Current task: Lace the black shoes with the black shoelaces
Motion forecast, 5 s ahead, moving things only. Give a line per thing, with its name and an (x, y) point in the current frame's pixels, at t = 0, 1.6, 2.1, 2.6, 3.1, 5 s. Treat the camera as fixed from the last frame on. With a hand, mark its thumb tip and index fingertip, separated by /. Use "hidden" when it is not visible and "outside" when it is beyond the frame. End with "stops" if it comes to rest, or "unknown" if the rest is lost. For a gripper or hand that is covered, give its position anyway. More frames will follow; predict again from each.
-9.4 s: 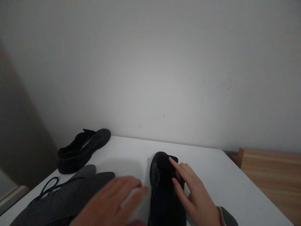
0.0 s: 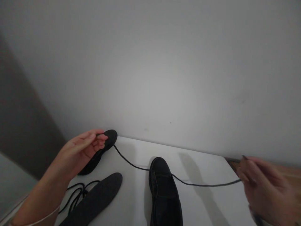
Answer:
black shoelace: (181, 181) (196, 175) (205, 179) (204, 179) (198, 172) (147, 173)
black leather shoe: (165, 195) (167, 188) (166, 191) (168, 191) (164, 189) (164, 189)
left hand: (99, 138)/(105, 134) (166, 173)/(168, 176) (169, 178)/(172, 179) (168, 174)/(171, 179) (161, 166)/(163, 170) unknown
right hand: (244, 162)/(247, 162) (278, 159)/(283, 160) (178, 176)/(177, 179) (176, 177)/(174, 177) (167, 171)/(165, 168) (195, 180)/(194, 185)

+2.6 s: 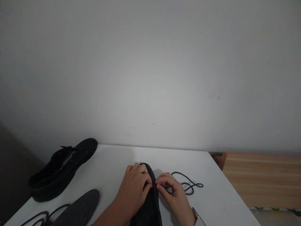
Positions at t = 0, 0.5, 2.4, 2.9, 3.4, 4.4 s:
black shoelace: (186, 183) (175, 179) (128, 184) (129, 183) (127, 220) hidden
left hand: (149, 183)/(152, 188) (135, 179)/(138, 182) unknown
right hand: (157, 184)/(155, 185) (143, 183)/(142, 179) (178, 185)/(176, 190) (175, 192)/(168, 196) (216, 142)/(217, 135) unknown

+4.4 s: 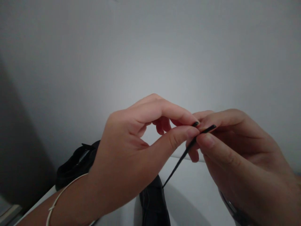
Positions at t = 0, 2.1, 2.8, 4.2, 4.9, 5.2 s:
black shoelace: (178, 164) (155, 184) (154, 187) stops
left hand: (193, 125)/(197, 130) (99, 172)/(103, 164) (135, 190)/(135, 195) (143, 188)/(143, 194) (144, 187)/(143, 199) (145, 189)/(145, 194)
right hand: (194, 134)/(202, 131) (217, 186)/(219, 185) (168, 192)/(168, 198) (166, 190)/(164, 196) (167, 191)/(162, 196) (168, 192)/(161, 195)

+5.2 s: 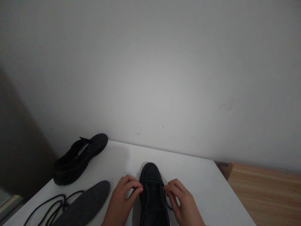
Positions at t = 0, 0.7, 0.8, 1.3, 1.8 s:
black leather shoe: (153, 196) (152, 194) (153, 195) (154, 195) (158, 205)
left hand: (144, 186)/(143, 191) (151, 198)/(152, 187) (149, 198)/(152, 189) (144, 192)/(152, 186) (154, 180)/(161, 185)
right hand: (168, 190)/(161, 193) (163, 204)/(156, 186) (166, 201)/(156, 187) (165, 193)/(155, 186) (165, 182)/(159, 183)

